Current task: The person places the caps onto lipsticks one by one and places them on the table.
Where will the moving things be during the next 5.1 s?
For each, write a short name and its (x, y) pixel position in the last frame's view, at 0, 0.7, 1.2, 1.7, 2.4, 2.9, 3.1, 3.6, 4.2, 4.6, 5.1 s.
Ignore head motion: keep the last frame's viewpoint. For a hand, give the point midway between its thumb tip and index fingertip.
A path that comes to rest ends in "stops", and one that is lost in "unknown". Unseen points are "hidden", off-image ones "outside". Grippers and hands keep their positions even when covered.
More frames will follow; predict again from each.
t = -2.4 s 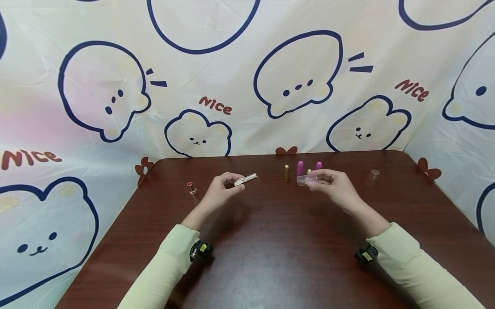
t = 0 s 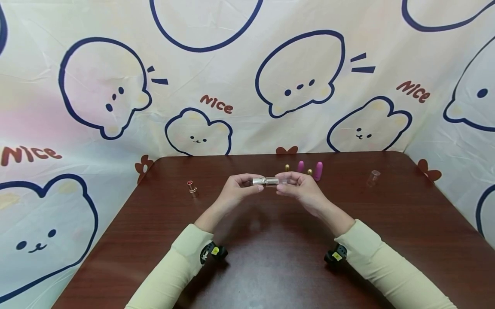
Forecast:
rose-gold lipstick tube: (264, 181) (265, 182) (266, 184) (267, 181) (284, 169) (289, 174) (290, 175) (292, 183) stops
clear lipstick cap: (278, 181) (278, 181) (278, 180) (278, 180) (291, 167) (294, 170) (294, 171) (294, 175) stops
left hand: (258, 183) (259, 184) (260, 186) (255, 185) (229, 195) (204, 199) (197, 199) (184, 199) (186, 190) (189, 189) (191, 191)

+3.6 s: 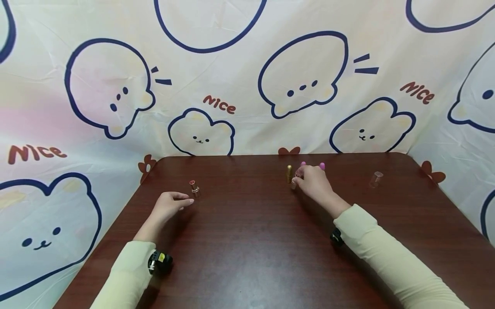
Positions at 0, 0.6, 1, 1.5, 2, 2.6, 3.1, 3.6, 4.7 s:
left hand: (186, 199) (188, 190) (191, 189) (193, 190) stops
right hand: (289, 180) (288, 181) (287, 179) (287, 180) (292, 177) (313, 162) (338, 157) (363, 161) (371, 175)

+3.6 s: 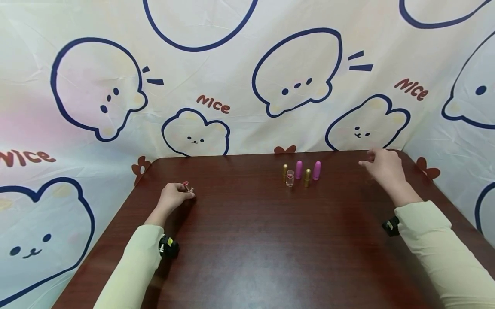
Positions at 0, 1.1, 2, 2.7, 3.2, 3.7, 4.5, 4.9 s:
rose-gold lipstick tube: (189, 188) hidden (197, 179) (210, 175) (220, 173) (231, 174) (244, 177) (249, 178)
clear lipstick cap: hidden (372, 175) (367, 178) (342, 185) (321, 183) (307, 181) (293, 178) (287, 178)
right hand: (359, 159) (366, 173) (361, 178) (339, 181) (320, 180) (305, 179) (290, 177) (283, 177)

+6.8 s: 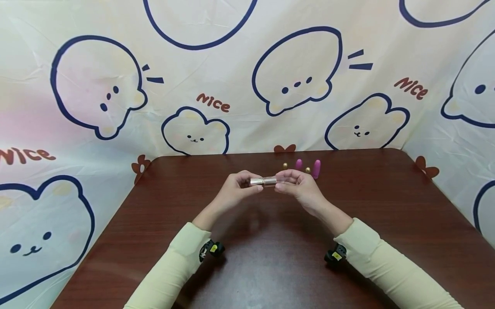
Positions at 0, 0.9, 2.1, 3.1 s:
clear lipstick cap: (276, 181) (277, 182) (272, 171) (271, 177)
left hand: (258, 184) (262, 185) (266, 181) (269, 187)
right hand: (271, 181) (272, 182) (287, 177) (292, 174)

